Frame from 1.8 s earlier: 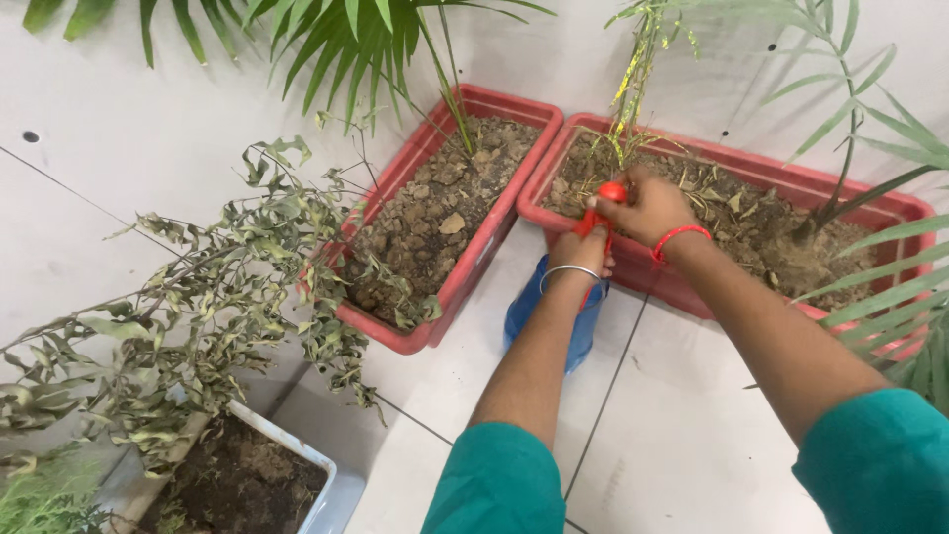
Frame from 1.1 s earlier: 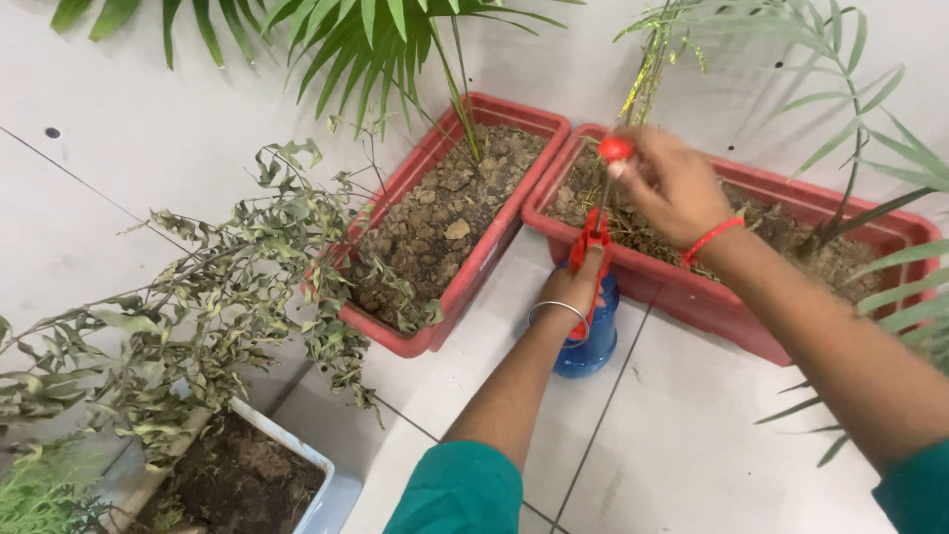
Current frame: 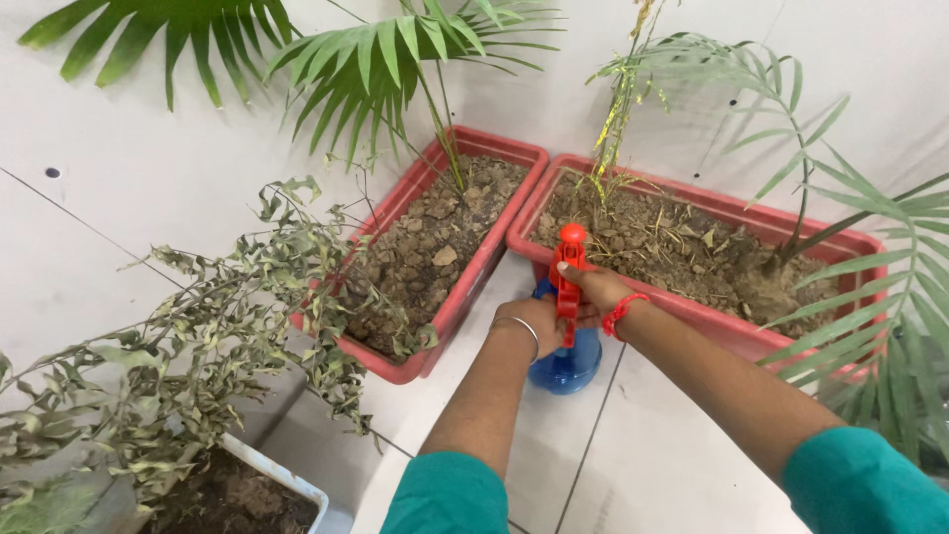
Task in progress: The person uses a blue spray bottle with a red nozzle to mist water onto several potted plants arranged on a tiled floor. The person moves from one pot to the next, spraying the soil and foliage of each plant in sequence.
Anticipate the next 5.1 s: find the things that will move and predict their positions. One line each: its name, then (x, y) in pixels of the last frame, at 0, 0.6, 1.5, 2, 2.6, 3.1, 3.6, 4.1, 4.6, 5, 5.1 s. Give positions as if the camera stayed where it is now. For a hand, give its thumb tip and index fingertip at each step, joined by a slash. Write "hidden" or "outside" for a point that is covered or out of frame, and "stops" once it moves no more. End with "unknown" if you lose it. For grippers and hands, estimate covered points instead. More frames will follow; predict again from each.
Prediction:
left hand: (566, 318)/(548, 314) (555, 320)/(539, 319) (562, 321)/(562, 339) (565, 316)/(565, 336) (563, 318)/(561, 331) (561, 319)/(560, 331) (559, 320)/(557, 331) (558, 323)/(558, 339) (546, 277)/(520, 262) (547, 177)/(539, 179) (548, 150)/(540, 151)
right hand: (565, 264)/(560, 276) (563, 272)/(555, 283) (569, 255)/(560, 283) (570, 253)/(559, 273) (574, 254)/(563, 272) (566, 267)/(561, 274) (564, 264)/(559, 277) (559, 259)/(557, 282) (558, 279)/(550, 292) (568, 299)/(547, 303) (570, 299)/(545, 298)

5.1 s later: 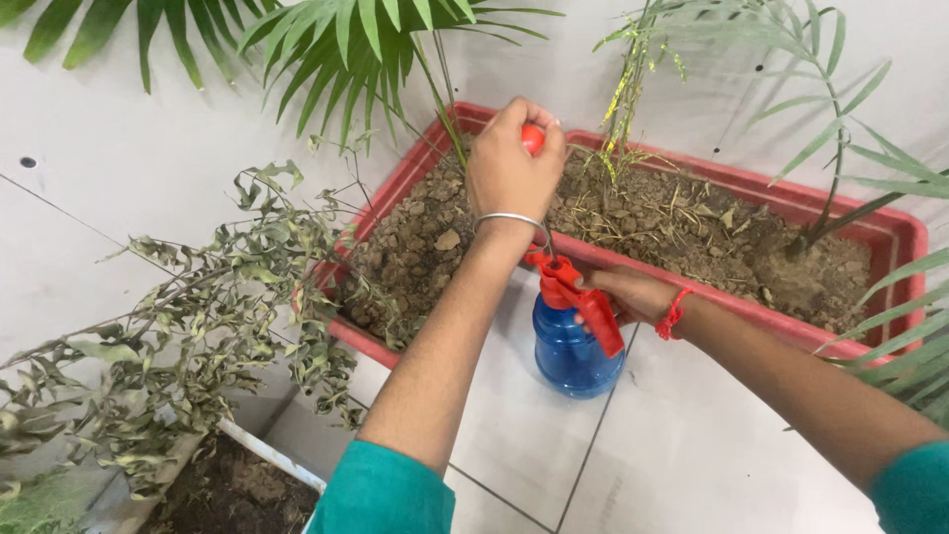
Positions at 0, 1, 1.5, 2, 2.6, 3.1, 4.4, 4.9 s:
blue spray bottle with red pump nozzle: (574, 323) (541, 240) (525, 265) (512, 252) (500, 271) (507, 267) stops
left hand: (555, 125)/(547, 126) (487, 183)/(492, 210) (501, 205)/(515, 233) (518, 185)/(531, 214) (534, 197)/(530, 220) (529, 198)/(533, 213) (525, 204)/(534, 210) (524, 206)/(530, 209)
right hand: (578, 282)/(553, 281) (548, 161)/(541, 201) (513, 205)/(508, 209) (529, 191)/(519, 210) (543, 196)/(520, 215) (537, 216)/(528, 225) stops

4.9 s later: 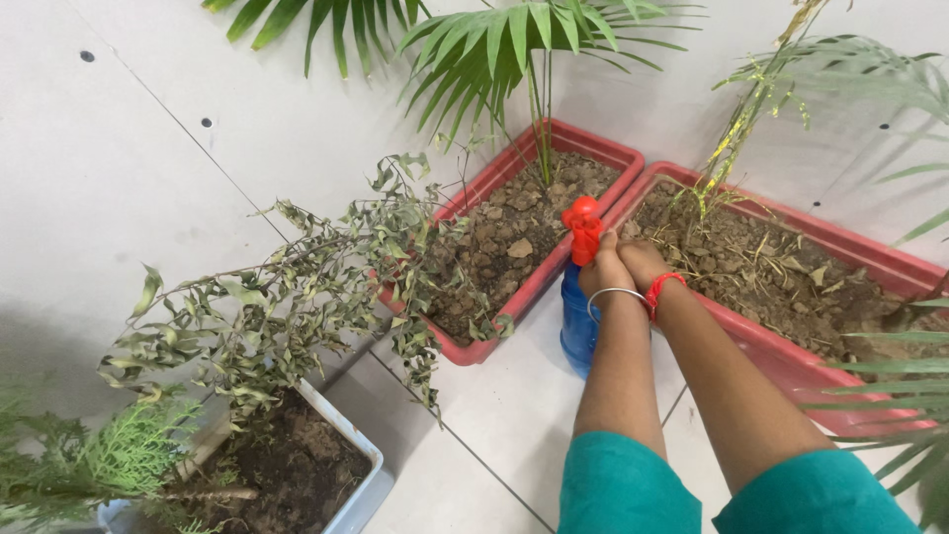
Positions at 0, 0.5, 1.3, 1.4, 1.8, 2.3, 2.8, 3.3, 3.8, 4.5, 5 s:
blue spray bottle with red pump nozzle: (581, 289) (580, 287) (583, 284) (578, 290) (575, 294) (577, 291) (576, 292) (580, 293) (579, 286) (577, 281) (603, 284)
left hand: (608, 230)/(612, 234) (609, 222)/(614, 229) (610, 227)/(614, 235) (610, 234)/(608, 237) (607, 225)/(610, 239) (603, 226)/(608, 239) (614, 233)/(616, 241) (612, 232)/(615, 242) (606, 222)/(613, 236) (615, 216)/(613, 231) (598, 200)/(595, 234)
right hand: (611, 244)/(602, 255) (615, 234)/(606, 250) (612, 243)/(603, 252) (613, 247)/(604, 253) (610, 235)/(602, 250) (606, 233)/(599, 253) (614, 244)/(602, 254) (614, 243)/(603, 255) (610, 232)/(599, 248) (620, 219)/(602, 242) (616, 212)/(607, 235)

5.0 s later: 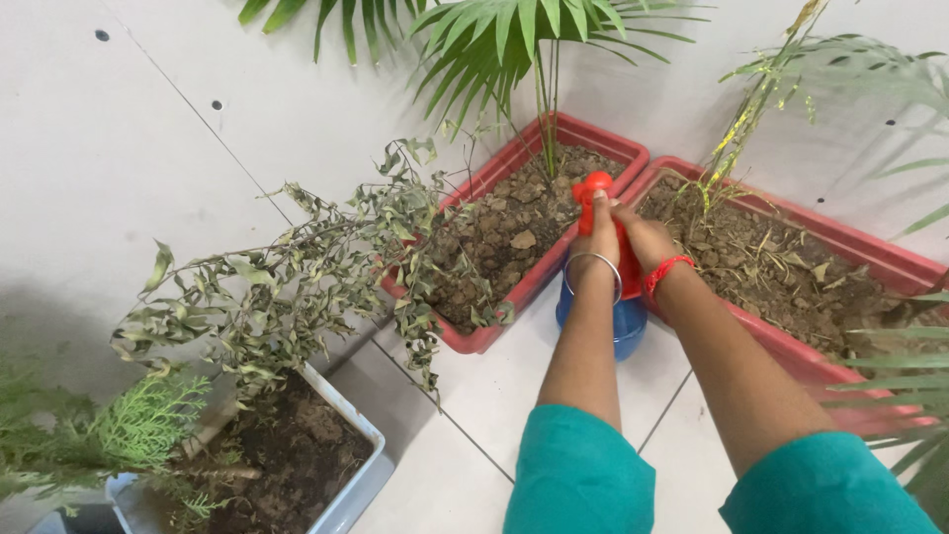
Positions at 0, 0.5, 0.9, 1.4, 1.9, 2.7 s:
blue spray bottle with red pump nozzle: (605, 279) (615, 292) (636, 300) (631, 315) (605, 314) (594, 322)
left hand: (602, 194)/(598, 229) (606, 196)/(588, 182) (666, 82)/(648, 57) (598, 197)/(591, 212) (603, 208)/(591, 226) (589, 218)/(572, 237)
right hand: (619, 207)/(610, 231) (623, 215)/(613, 248) (661, 230)/(645, 256) (615, 236)/(617, 270) (589, 279)/(586, 287) (584, 281)/(573, 280)

